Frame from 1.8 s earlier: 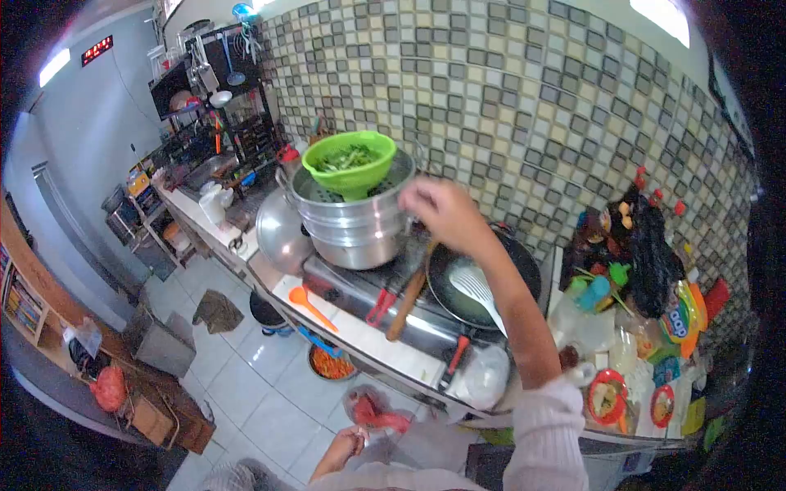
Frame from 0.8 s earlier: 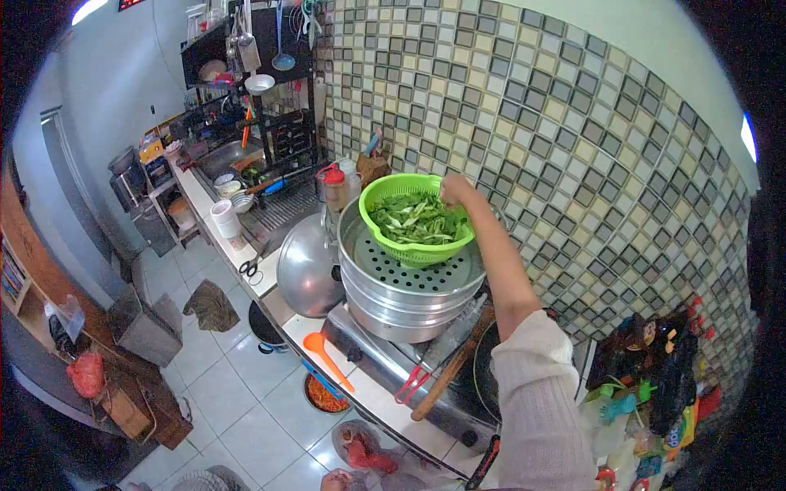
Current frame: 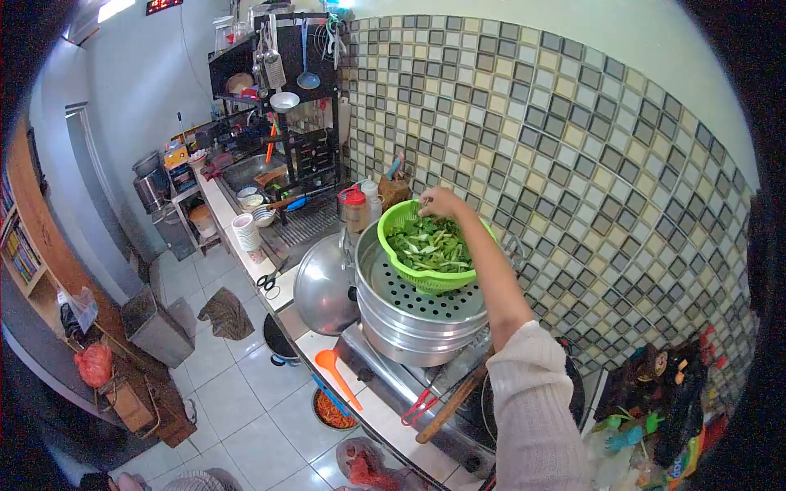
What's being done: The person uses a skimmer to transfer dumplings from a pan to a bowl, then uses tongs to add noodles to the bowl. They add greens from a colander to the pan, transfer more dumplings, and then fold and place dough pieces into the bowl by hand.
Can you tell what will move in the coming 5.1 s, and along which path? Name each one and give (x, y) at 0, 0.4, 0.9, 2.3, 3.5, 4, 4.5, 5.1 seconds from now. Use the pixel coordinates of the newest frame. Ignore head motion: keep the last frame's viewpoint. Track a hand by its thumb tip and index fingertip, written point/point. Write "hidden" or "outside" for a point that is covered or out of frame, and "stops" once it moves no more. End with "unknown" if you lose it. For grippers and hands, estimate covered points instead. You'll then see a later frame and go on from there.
handful of green leaves: (424, 217) (438, 202) (582, 295) (554, 421) (519, 435) stops
white plastic skimmer: (528, 422) (528, 422) (528, 422) (528, 422) (570, 436) (550, 452) (558, 429) (560, 395)
left hand: (353, 463)/(357, 463) (348, 479)/(351, 480) (362, 477)/(365, 482) (377, 478)/(382, 480) (391, 471)/(395, 475) (397, 481)/(401, 486) (388, 488)/outside outside
right hand: (419, 218)/(421, 205) (439, 201)/(442, 194) (585, 297)/(581, 276) (563, 416)/(563, 403) (584, 483)/(587, 471) (561, 489)/(563, 488) (589, 468)/(585, 461) (580, 460)/(580, 448)

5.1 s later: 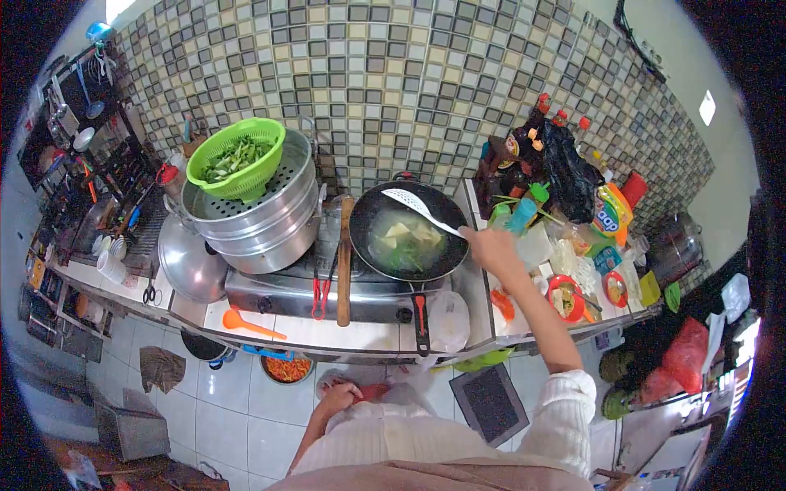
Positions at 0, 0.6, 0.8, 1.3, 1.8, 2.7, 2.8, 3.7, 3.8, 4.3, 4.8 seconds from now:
white plastic skimmer: (419, 207) (415, 244) stops
red bowl of noodles with greens: (564, 300) (564, 300) (564, 300) (564, 300) (564, 301) (607, 296) (609, 299) (605, 294) stops
red bowl of noodles and dumplings: (615, 290) (615, 290) (615, 290) (615, 290) (615, 290) (621, 276) stops
left hand: (350, 398)/(360, 397) (363, 414)/(369, 413) (389, 418)/(396, 417) (533, 366)/(531, 370) (575, 323)/(559, 315) (613, 300)/(600, 290) (616, 302)/(603, 294) (613, 304)/(601, 299) (614, 309)/(601, 304) (615, 308)/(602, 302) (614, 315)/(605, 310)
right hand: (475, 242)/(466, 234) (441, 294)/(458, 268) (469, 331)/(481, 317) (564, 379)/(567, 377) (608, 314)/(606, 313) (629, 288)/(626, 287) (630, 289)/(627, 287) (628, 317)/(626, 308) (626, 318)/(625, 312) (634, 301)/(632, 295) (623, 312)/(625, 297)

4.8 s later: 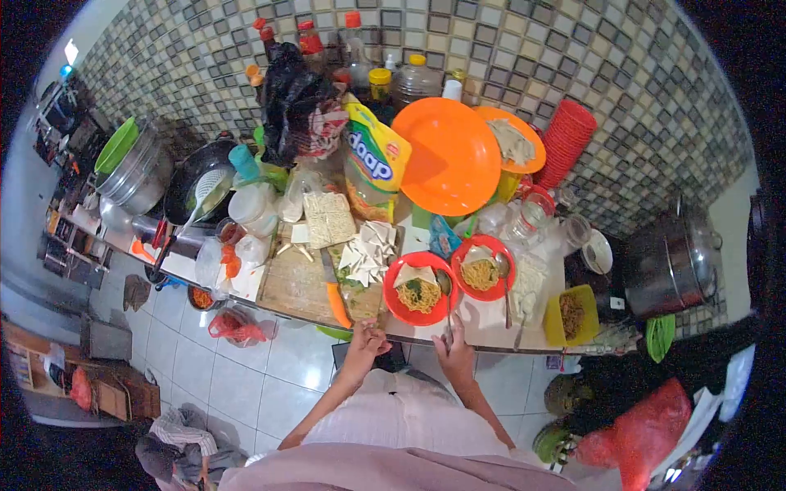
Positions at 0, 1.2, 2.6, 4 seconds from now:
clear plastic bag of dough wrappers: (295, 196) (295, 196) (295, 196) (314, 189)
left hand: (380, 334)/(375, 318) (229, 259)/(222, 256) (220, 302)/(215, 289) (306, 201)/(305, 200)
right hand: (436, 339)/(455, 314) (458, 376)/(464, 377) (341, 341)/(346, 335) (280, 173)/(286, 174)

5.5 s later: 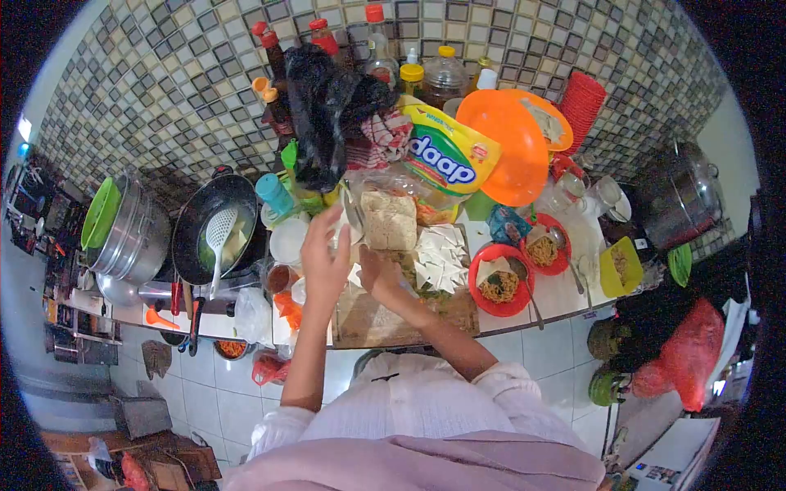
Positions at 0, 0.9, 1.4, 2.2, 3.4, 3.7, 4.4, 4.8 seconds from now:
square white dough wrapper: hidden (386, 305) (391, 302) (310, 305) (342, 333) (342, 331) (341, 331) (342, 299)
clear rectangular tray of filling: hidden (594, 252) (594, 252) (456, 285) (357, 300) stops
metal spoon: hidden (589, 283) (589, 283) (452, 343) (402, 302) (397, 312) (394, 316) (399, 298)
left hand: (347, 227)/(339, 211) (384, 306)/(383, 291) (389, 306)/(389, 289) (310, 309)/(303, 289) (338, 325)/(348, 325) (339, 323)/(349, 321) (334, 323)/(345, 319) (333, 308)/(343, 296)
right hand: (359, 256)/(369, 251) (613, 290)/(613, 294) (612, 271)/(607, 277) (520, 306)/(514, 305) (397, 330)/(402, 327) (404, 336)/(404, 330) (426, 321)/(418, 323) (441, 339)/(429, 326)

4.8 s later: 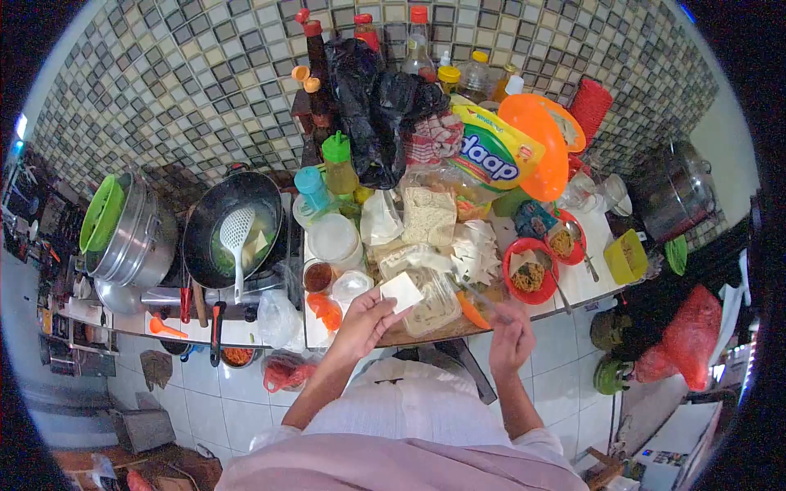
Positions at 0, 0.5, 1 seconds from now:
square white dough wrapper: (400, 293) (432, 275) (428, 267)
left hand: (392, 303)/(400, 290) (421, 286)/(431, 272) (424, 278)/(433, 267)
right hand: (514, 320)/(498, 310) (517, 348)/(508, 331) (510, 336)/(507, 319)

